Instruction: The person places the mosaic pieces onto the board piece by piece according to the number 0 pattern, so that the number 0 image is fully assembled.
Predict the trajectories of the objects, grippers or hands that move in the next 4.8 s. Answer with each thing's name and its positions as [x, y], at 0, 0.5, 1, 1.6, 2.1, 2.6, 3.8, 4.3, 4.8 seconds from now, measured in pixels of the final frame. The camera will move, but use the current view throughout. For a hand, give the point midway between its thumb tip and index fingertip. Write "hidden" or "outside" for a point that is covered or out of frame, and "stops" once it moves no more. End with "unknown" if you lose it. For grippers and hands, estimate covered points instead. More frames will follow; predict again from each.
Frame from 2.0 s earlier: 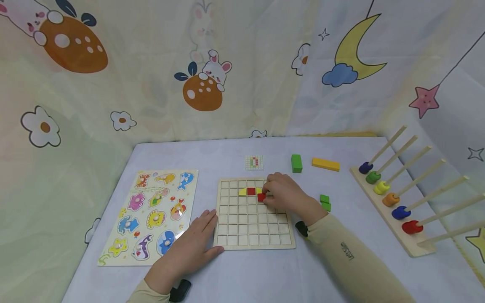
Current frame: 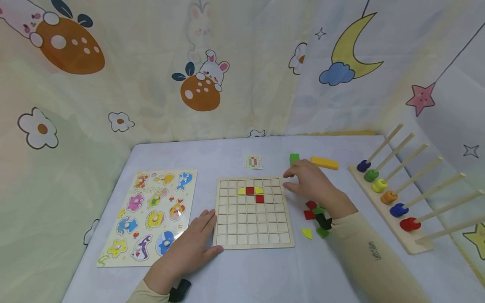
red square mosaic tile: [311, 205] [311, 205] [311, 205] [311, 204] [309, 201] [309, 201] [297, 194] [281, 194] [266, 199]
right hand: [286, 184] [303, 185] [312, 197] [315, 208] [312, 204] [314, 205] [302, 198] [286, 198] [272, 202]

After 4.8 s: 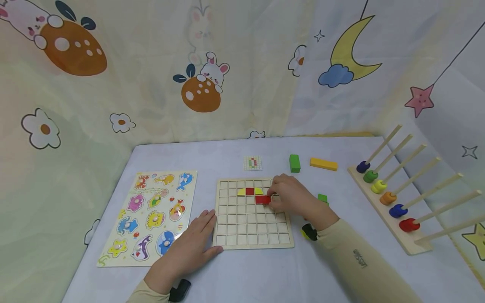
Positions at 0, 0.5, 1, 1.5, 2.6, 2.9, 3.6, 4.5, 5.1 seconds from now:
red square mosaic tile: [266, 199] [261, 204] stops
right hand: [272, 203] [266, 207] [266, 209] [265, 210] [272, 202] [282, 195] [299, 197] [311, 213] [312, 219]

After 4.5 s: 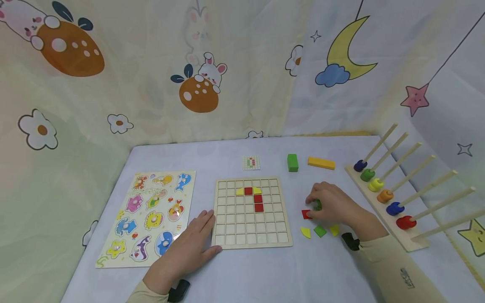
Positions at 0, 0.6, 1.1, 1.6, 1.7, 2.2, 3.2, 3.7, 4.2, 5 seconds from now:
red square mosaic tile: [307, 214] [306, 213] [304, 212] [298, 209] [295, 209] [278, 210] [260, 215] stops
right hand: [309, 212] [310, 218] [309, 216] [303, 212] [300, 212] [282, 212] [263, 217] stops

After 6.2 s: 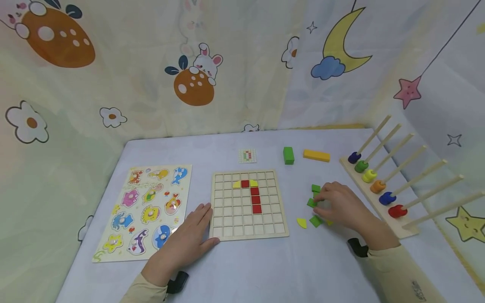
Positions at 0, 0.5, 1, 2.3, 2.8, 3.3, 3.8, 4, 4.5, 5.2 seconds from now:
yellow quarter-circle mosaic tile: [329, 222] [330, 218] [330, 219] [292, 202] [275, 204] [263, 212] [258, 215] stops
right hand: [317, 210] [330, 219] [331, 225] [294, 206] [277, 209] [265, 216] [261, 219] stops

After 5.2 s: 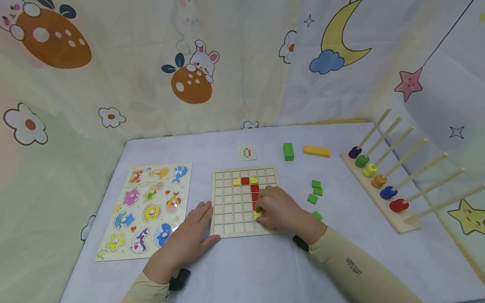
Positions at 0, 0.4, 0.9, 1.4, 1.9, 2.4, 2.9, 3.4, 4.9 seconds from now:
green square mosaic tile: [318, 215] [318, 215] [318, 215] [318, 215] [318, 215] [316, 217] [316, 215] [314, 214] [260, 209]
right hand: [259, 217] [260, 215] [279, 195] [308, 194] [317, 212] [319, 222] [320, 219] [319, 218] [264, 213]

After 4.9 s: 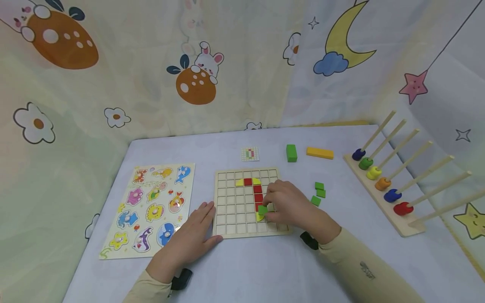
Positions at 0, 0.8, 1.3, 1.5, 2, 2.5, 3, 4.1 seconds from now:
green square mosaic tile: [263, 210] [252, 216] stops
right hand: [267, 214] [256, 218] [256, 219] [255, 220] [255, 216] [275, 198] [296, 200] [312, 225]

